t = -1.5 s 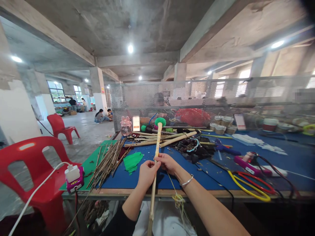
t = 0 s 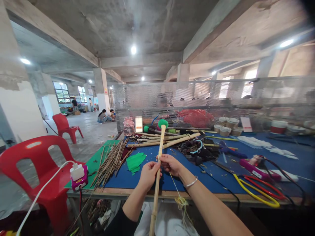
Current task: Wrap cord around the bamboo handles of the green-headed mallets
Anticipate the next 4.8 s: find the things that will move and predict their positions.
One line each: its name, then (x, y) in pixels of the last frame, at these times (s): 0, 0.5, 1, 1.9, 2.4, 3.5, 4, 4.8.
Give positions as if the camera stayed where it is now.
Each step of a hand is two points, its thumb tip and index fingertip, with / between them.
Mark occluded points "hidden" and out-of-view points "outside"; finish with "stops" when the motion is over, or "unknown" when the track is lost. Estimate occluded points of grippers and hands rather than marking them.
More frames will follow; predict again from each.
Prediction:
green-headed bamboo mallet: (159, 163) (159, 160) (161, 157) (160, 161) (160, 158) (153, 162) stops
left hand: (161, 162)/(161, 167) (161, 163)/(160, 167) (162, 164)/(160, 168) (162, 163)/(160, 166) (163, 163)/(161, 166) (156, 165)/(153, 160) (155, 164)/(151, 159) (155, 168)/(154, 160)

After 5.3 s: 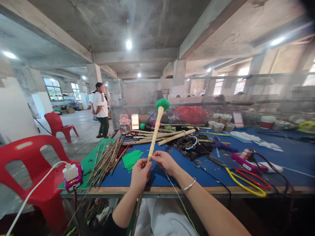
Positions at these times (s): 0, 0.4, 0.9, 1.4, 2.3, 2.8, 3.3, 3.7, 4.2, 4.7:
green-headed bamboo mallet: (150, 158) (154, 153) (151, 157) (154, 157) (154, 155) (154, 156) (155, 155) (156, 155) (147, 155) (153, 159)
pale yellow cord: (178, 195) (178, 192) (180, 197) (179, 193) (178, 191) (178, 192) (178, 192) (178, 191) (170, 174) (174, 193)
left hand: (153, 162)/(150, 162) (159, 156)/(155, 157) (155, 158)/(151, 158) (155, 159)/(157, 161) (158, 161)/(155, 162) (158, 162)/(154, 162) (157, 161)/(154, 161) (156, 160)/(157, 163) (150, 158)/(147, 153) (155, 164)/(151, 156)
right hand: (151, 157)/(153, 158) (153, 153)/(155, 154) (154, 155)/(157, 156) (156, 156)/(154, 154) (155, 153)/(153, 154) (154, 154)/(154, 155) (155, 154)/(154, 155) (156, 154)/(155, 155) (166, 174)/(166, 178) (204, 211)/(200, 195)

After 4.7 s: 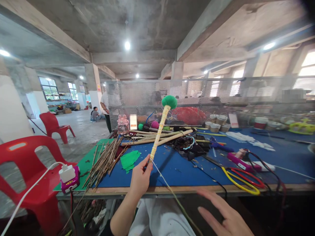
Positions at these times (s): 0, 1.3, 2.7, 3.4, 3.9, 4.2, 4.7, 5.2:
green-headed bamboo mallet: (151, 159) (156, 163) (150, 155) (154, 155) (155, 155) (154, 155) stops
pale yellow cord: (172, 193) (167, 198) (177, 188) (177, 190) (177, 188) (177, 188) (178, 189) (178, 191)
left hand: (153, 164)/(150, 156) (154, 169)/(155, 159) (153, 160)/(150, 160) (157, 162)/(154, 163) (158, 163)/(154, 162) (155, 159)/(156, 164) stops
right hand: (201, 210)/(197, 194) (156, 168)/(154, 160) (153, 155)/(156, 157) (155, 158)/(153, 155) (154, 156)/(155, 155) (154, 156)/(153, 155) stops

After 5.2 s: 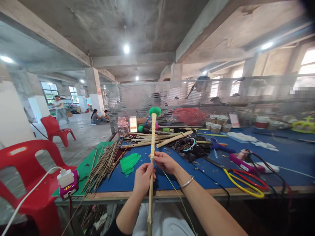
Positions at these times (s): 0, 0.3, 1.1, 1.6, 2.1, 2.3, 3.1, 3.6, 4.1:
left hand: (153, 163)/(154, 168) (157, 164)/(154, 165) (155, 164)/(154, 167) (152, 163)/(152, 167) (155, 164)/(156, 165) (157, 166)/(153, 161) (154, 165)/(153, 165) (155, 163)/(153, 165) (156, 165)/(153, 168)

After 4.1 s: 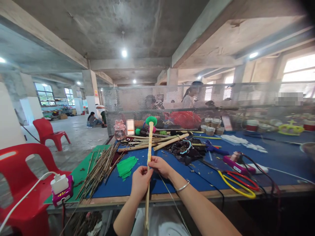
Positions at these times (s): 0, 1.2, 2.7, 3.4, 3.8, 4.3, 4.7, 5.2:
left hand: (153, 168)/(150, 172) (155, 171)/(152, 171) (147, 167)/(149, 171) (150, 167)/(150, 172) (154, 169)/(151, 171) (152, 171)/(149, 171) (150, 169)/(152, 174) (149, 168)/(149, 170)

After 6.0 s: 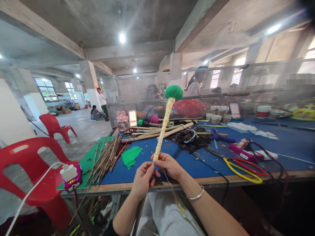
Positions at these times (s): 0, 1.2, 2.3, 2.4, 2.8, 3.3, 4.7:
green-headed bamboo mallet: (155, 160) (160, 135) (159, 132) (160, 132) (159, 132) (156, 149) (155, 153)
pale yellow cord: (176, 198) (172, 160) (170, 158) (170, 157) (170, 157) (173, 171) (171, 173)
left hand: (154, 164)/(156, 166) (161, 139)/(160, 143) (158, 134)/(158, 139) (158, 135)/(159, 139) (159, 138)/(159, 138) (163, 157)/(160, 158) (157, 157)/(157, 160)
right hand: (155, 161)/(152, 159) (158, 136)/(159, 137) (160, 131)/(157, 132) (161, 132)/(158, 132) (158, 133)/(158, 134) (154, 151)/(155, 152) (156, 152)/(153, 152)

